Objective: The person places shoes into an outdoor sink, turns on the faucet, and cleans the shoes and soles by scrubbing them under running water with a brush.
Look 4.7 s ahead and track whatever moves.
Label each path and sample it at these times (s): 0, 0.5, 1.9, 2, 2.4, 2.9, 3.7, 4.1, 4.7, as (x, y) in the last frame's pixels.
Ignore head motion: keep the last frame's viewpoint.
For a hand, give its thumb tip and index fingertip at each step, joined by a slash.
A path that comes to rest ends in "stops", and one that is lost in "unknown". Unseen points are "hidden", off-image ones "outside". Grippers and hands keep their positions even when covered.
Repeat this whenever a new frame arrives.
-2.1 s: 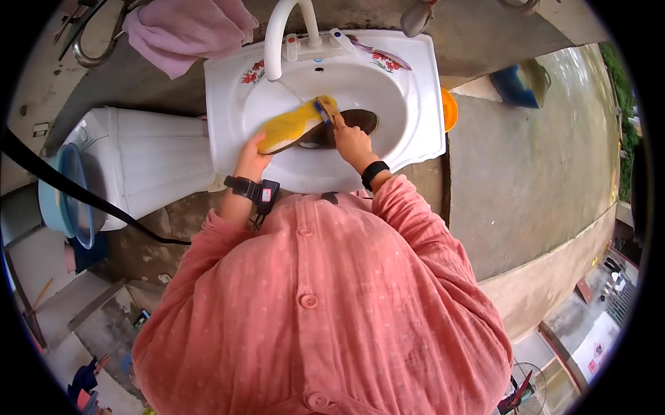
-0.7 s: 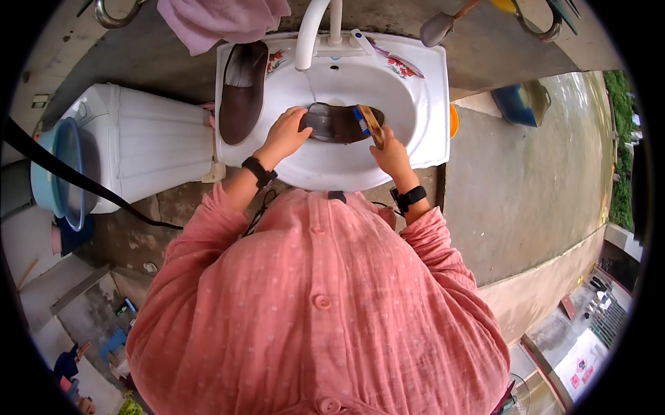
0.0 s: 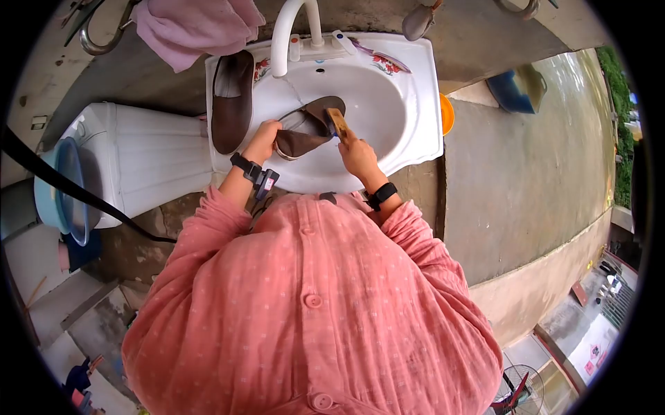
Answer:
brown shoe with yellow sole: (310, 128) (295, 133) (280, 129) (278, 132) (278, 126) (284, 125) (278, 131) (274, 120) (263, 119)
wooden brush with blue bristles: (337, 122) (314, 122) (305, 111) (315, 106) (308, 109) (324, 98) (317, 96) (295, 110) (324, 99)
left hand: (280, 127)/(281, 128) (278, 127)/(278, 123) (291, 128)/(290, 113) (291, 128)/(291, 112) (289, 124)/(289, 107) (281, 108)/(294, 106) (296, 122)/(304, 117) (289, 120)/(297, 114) (291, 111)/(301, 107)
right hand: (341, 146)/(347, 133) (321, 141)/(325, 132) (314, 141)/(313, 123) (321, 129)/(323, 110) (312, 142)/(313, 122) (332, 127)/(336, 109) (322, 123)/(325, 103) (305, 145)/(305, 122) (334, 134)/(336, 113)

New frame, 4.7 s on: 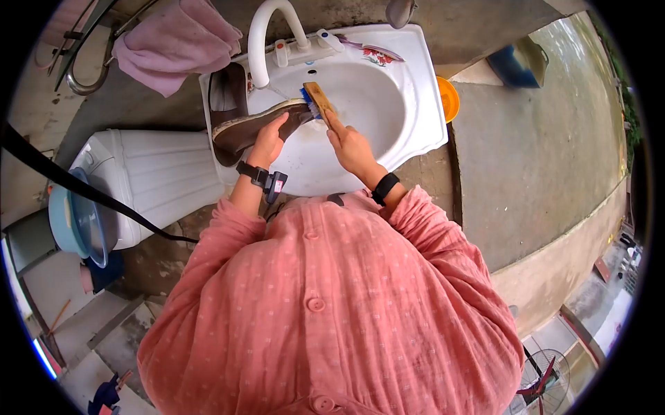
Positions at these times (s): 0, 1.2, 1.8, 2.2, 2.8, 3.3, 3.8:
brown shoe with yellow sole: (261, 128) (275, 131) (288, 133) (289, 133) (285, 131) (284, 124) (287, 118)
wooden brush with blue bristles: (317, 101) (305, 98) (306, 93) (296, 122) (295, 92) (312, 83) (278, 92)
left hand: (286, 117)/(296, 111) (255, 122)/(277, 112) (283, 119)/(292, 115) (270, 117)/(285, 112) (263, 111)/(282, 105) (263, 110)/(274, 103) (276, 105)/(289, 99)
right hand: (331, 135)/(331, 113) (314, 129)/(315, 107) (318, 121)/(319, 101) (317, 160)/(309, 136) (308, 125)/(306, 101) (328, 116)/(327, 93) (295, 120)/(287, 93)

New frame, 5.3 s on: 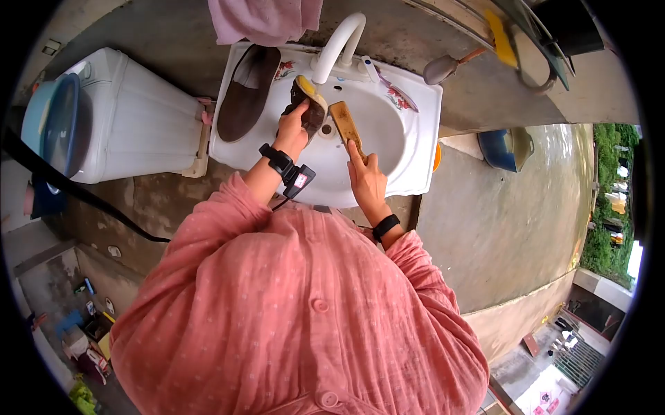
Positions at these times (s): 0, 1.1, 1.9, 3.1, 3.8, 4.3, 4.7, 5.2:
brown shoe with yellow sole: (306, 105) (292, 122) (296, 112) (284, 133) (296, 138) (310, 143) (310, 118) (308, 115)
wooden brush with blue bristles: (344, 122) (312, 114) (322, 112) (313, 125) (328, 125) (318, 137) (310, 174) (318, 115)
left hand: (308, 101)/(309, 99) (284, 114)/(293, 113) (288, 113)/(292, 102) (269, 127)/(270, 117) (285, 131)/(287, 125) (304, 150)/(311, 135) (303, 133)/(304, 101) (294, 112)/(303, 105)
right hand: (350, 165)/(351, 141) (321, 155)/(326, 134) (326, 156)/(332, 132) (316, 149)/(319, 133) (333, 141)/(334, 135) (328, 174)/(330, 153) (308, 184)/(308, 165) (329, 156)/(335, 131)

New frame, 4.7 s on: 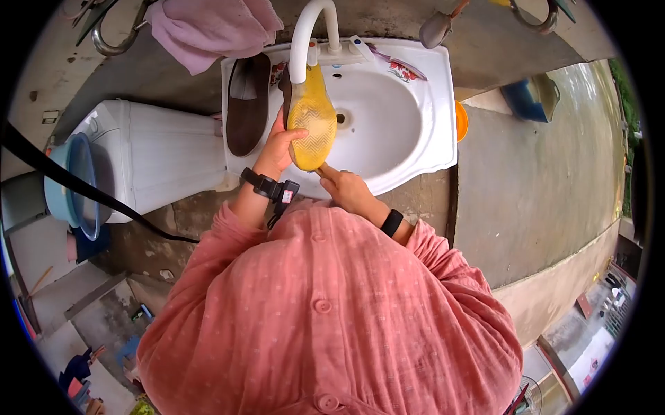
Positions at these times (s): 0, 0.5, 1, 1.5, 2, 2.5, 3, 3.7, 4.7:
brown shoe with yellow sole: (310, 116) (310, 113) (313, 110) (321, 141) (310, 141) (307, 135) (316, 108) (311, 117) (293, 116)
wooden brush with blue bristles: (325, 171) (317, 112) (321, 122) (321, 102) (324, 99) (328, 86) (319, 104) (315, 96) (350, 91)
left hand: (306, 133)/(300, 101) (295, 113)/(304, 103) (302, 109)/(309, 100) (321, 137)/(319, 118) (308, 145)/(310, 128) (302, 111)/(308, 112) (299, 96)/(310, 94) (300, 104)/(317, 105) (295, 108)/(302, 106)
right hand: (325, 181)/(321, 163) (338, 150)/(338, 124) (341, 161)/(340, 136) (337, 142)/(334, 117) (334, 132)/(334, 110) (339, 121)/(344, 100) (334, 143)/(333, 117) (329, 134)/(329, 108) (357, 129)/(361, 109)

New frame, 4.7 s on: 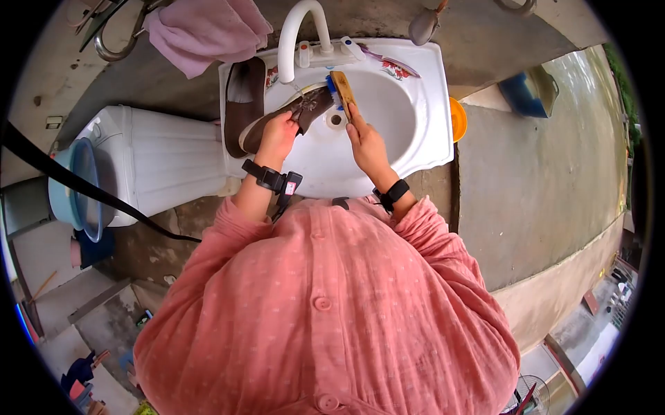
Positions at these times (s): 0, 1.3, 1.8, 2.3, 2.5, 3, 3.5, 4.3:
brown shoe with yellow sole: (288, 117) (309, 94) (301, 97) (306, 112) (308, 104) (307, 106) (317, 109) (312, 107)
wooden brush with blue bristles: (341, 90) (305, 96) (319, 111) (323, 117) (318, 110) (325, 101) (325, 96) (335, 102)
left hand: (289, 109)/(296, 107) (281, 87)/(300, 79) (266, 82)/(285, 72) (278, 95)/(295, 92) (292, 93)/(301, 88) (286, 94)/(293, 88) (303, 98)/(313, 95) (307, 96)/(314, 95)
right hand: (350, 127)/(353, 107) (324, 132)/(319, 104) (340, 153)/(335, 127) (351, 159)/(343, 133) (345, 152)/(338, 127) (346, 145)/(343, 119) (347, 141)/(345, 114) (360, 153)/(359, 125)

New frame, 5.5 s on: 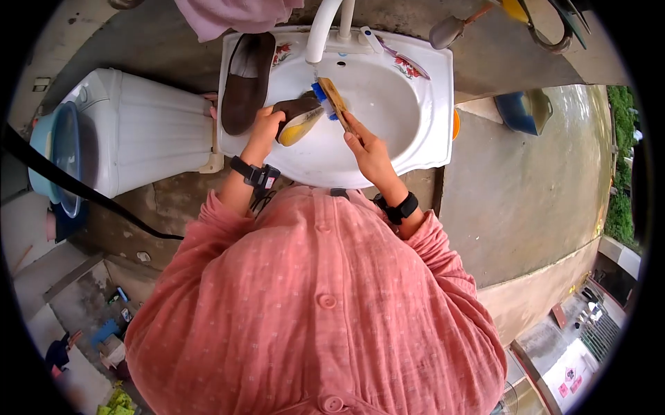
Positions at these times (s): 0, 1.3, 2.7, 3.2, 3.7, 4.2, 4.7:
brown shoe with yellow sole: (297, 117) (313, 97) (303, 102) (311, 108) (329, 115) (304, 121) (292, 85)
wooden brush with blue bristles: (330, 98) (351, 99) (342, 93) (362, 101) (360, 106) (334, 88) (334, 80)
left hand: (286, 119)/(292, 116) (296, 72)/(300, 80) (274, 78)/(279, 83) (293, 97)/(291, 105) (322, 130)/(324, 126) (248, 104)/(265, 110) (258, 74)/(293, 69)
right hand: (348, 134)/(349, 114) (355, 128)/(359, 110) (346, 124)/(349, 106) (366, 124)/(369, 113) (363, 122)/(364, 124) (332, 140)/(331, 106) (352, 121)/(360, 94)

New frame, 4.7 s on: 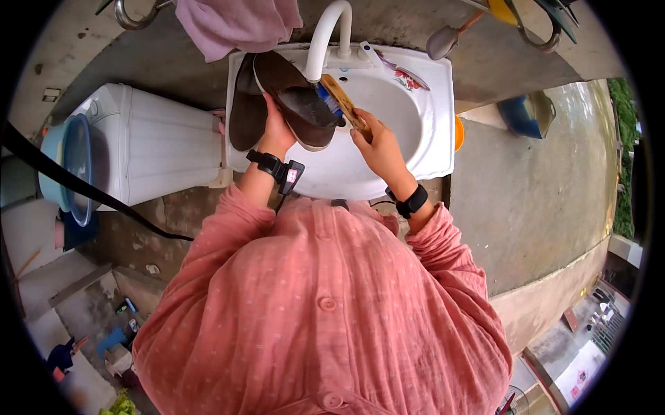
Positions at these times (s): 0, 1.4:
wooden brush with blue bristles: (335, 95) (318, 96)
left hand: (263, 92)/(296, 86) (285, 87)/(314, 89)
right hand: (353, 135)/(361, 108) (330, 117)/(329, 98)

